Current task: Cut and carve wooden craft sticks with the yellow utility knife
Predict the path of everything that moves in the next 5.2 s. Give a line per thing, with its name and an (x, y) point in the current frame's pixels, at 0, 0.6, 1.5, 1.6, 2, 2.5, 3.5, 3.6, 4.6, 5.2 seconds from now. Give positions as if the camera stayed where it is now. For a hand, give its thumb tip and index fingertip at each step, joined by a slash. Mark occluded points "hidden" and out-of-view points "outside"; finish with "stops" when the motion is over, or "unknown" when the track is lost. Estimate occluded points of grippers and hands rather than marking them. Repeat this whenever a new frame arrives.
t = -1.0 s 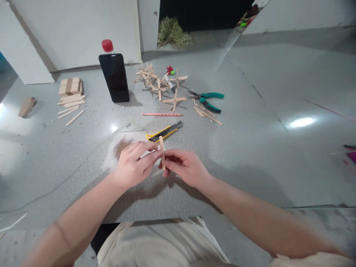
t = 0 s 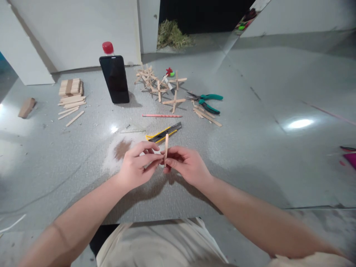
wooden craft stick: (166, 151) (163, 155) (160, 153) (159, 152) (159, 153) (157, 152) (160, 161) (160, 160) (157, 152) (157, 154)
left hand: (159, 159)/(164, 158) (159, 159)/(161, 159) (121, 136)/(122, 138) (112, 132)/(111, 135) (86, 123)/(82, 126) (153, 158)/(150, 162) (156, 161)/(155, 163) (155, 160)/(155, 162) (159, 158)/(156, 152) (159, 160)/(157, 157)
right hand: (163, 160)/(162, 158) (161, 164)/(161, 165) (163, 160)/(163, 165) (163, 160)/(162, 163) (163, 162)/(162, 163) (162, 162)/(161, 163) (161, 165)/(160, 166) (161, 165)/(160, 166) (161, 162)/(161, 162) (160, 164)/(161, 166)

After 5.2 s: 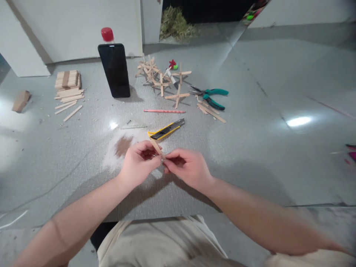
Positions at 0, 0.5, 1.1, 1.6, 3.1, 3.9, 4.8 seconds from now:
wooden craft stick: (160, 151) (159, 154) (155, 153) (157, 156) (109, 117) (119, 122) (145, 158)
translucent triangular ruler: (132, 125) (132, 125) (132, 125) (132, 125) (115, 151) hidden (159, 146)
left hand: (161, 158)/(160, 154) (158, 154)/(156, 148) (154, 156)/(158, 151) (154, 158)/(158, 159) (103, 120)/(102, 120) (112, 122)/(113, 119) (143, 155)/(143, 151)
right hand: (163, 162)/(163, 163) (163, 160)/(163, 164) (159, 159)/(158, 162) (161, 162)/(159, 164) (130, 161)/(129, 159) (144, 228)/(131, 226) (150, 148)/(148, 144)

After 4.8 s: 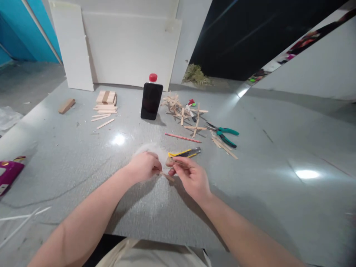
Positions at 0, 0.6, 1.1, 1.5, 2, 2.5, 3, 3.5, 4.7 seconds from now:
translucent triangular ruler: (185, 166) (179, 170) (176, 174) (173, 177) (172, 183) (171, 185) (173, 182) (173, 183) (170, 185)
right hand: (176, 166)/(172, 162) (173, 172)/(167, 167) (171, 176)/(169, 164) (169, 177)/(163, 174) (169, 183)/(160, 177) (170, 183)/(161, 178) (172, 180)/(166, 177) (171, 181)/(164, 177) (172, 183)/(163, 178)

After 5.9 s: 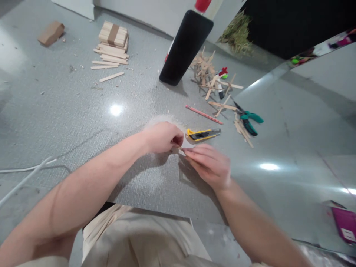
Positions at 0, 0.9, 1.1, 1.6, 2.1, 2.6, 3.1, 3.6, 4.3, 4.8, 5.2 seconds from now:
wooden craft stick: (179, 150) (205, 149) (208, 150) (207, 149) (212, 152) (213, 149) (219, 151) (218, 147) (219, 147) (214, 148) (213, 148)
translucent triangular ruler: (199, 160) (241, 153) (242, 154) (276, 161) (248, 162) (239, 168) (237, 177) (234, 167) (240, 162) (234, 165) (234, 165)
left hand: (174, 146)/(178, 149) (192, 149)/(189, 155) (193, 146)/(196, 153) (198, 147)/(198, 146) (199, 149)/(204, 151) (210, 152)/(219, 153) (213, 157)/(234, 161) (212, 153)/(218, 156) (219, 155)/(224, 143) (216, 156)/(218, 150) (214, 157)/(220, 152)
right hand: (188, 160)/(184, 154) (232, 151)/(211, 151) (234, 152)/(209, 148) (264, 159)/(237, 147) (229, 155)/(225, 148) (218, 161)/(212, 172) (214, 164)/(208, 171) (215, 159)/(208, 168) (215, 160)/(215, 173) (212, 161)/(210, 172) (211, 161)/(208, 172)

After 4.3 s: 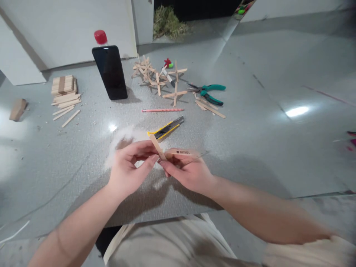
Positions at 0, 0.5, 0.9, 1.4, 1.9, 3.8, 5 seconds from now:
wooden craft stick: (159, 150) (156, 152) (156, 152) (156, 156) (157, 154) (153, 152) (154, 157)
translucent triangular ruler: (183, 155) (180, 159) (180, 159) (181, 165) (182, 163) (229, 162) (192, 174)
left hand: (158, 158)/(159, 146) (157, 160)/(156, 154) (157, 160)/(157, 155) (156, 163)/(157, 160) (158, 163)/(158, 158) (155, 151)/(149, 150) (160, 157)/(160, 156)
right hand: (160, 162)/(168, 173) (159, 164)/(164, 173) (158, 164)/(163, 173) (160, 166)/(165, 176) (161, 166)/(166, 176) (191, 154)/(180, 151) (170, 165)/(168, 166)

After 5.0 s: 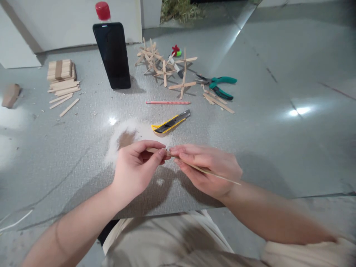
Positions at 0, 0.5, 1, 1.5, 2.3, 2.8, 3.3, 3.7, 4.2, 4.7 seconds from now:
translucent triangular ruler: (203, 171) (196, 179) (196, 175) (197, 176) (201, 175) (200, 178) (194, 179) (202, 168) (198, 178) (218, 160)
left hand: (166, 151)/(165, 150) (166, 151)/(165, 151) (166, 151)/(165, 151) (167, 152)/(166, 152) (166, 154)/(166, 153) (167, 154)/(167, 153) (167, 154)/(167, 154) (164, 150)/(164, 150) (165, 152)/(165, 152) (159, 145)/(158, 144)
right hand: (176, 160)/(176, 161) (175, 162)/(171, 161) (174, 160)/(173, 162) (176, 162)/(174, 163) (177, 161)/(173, 161) (178, 165)/(176, 162) (176, 164)/(171, 166) (175, 161)/(175, 161) (175, 161)/(173, 163) (188, 155)/(190, 159)

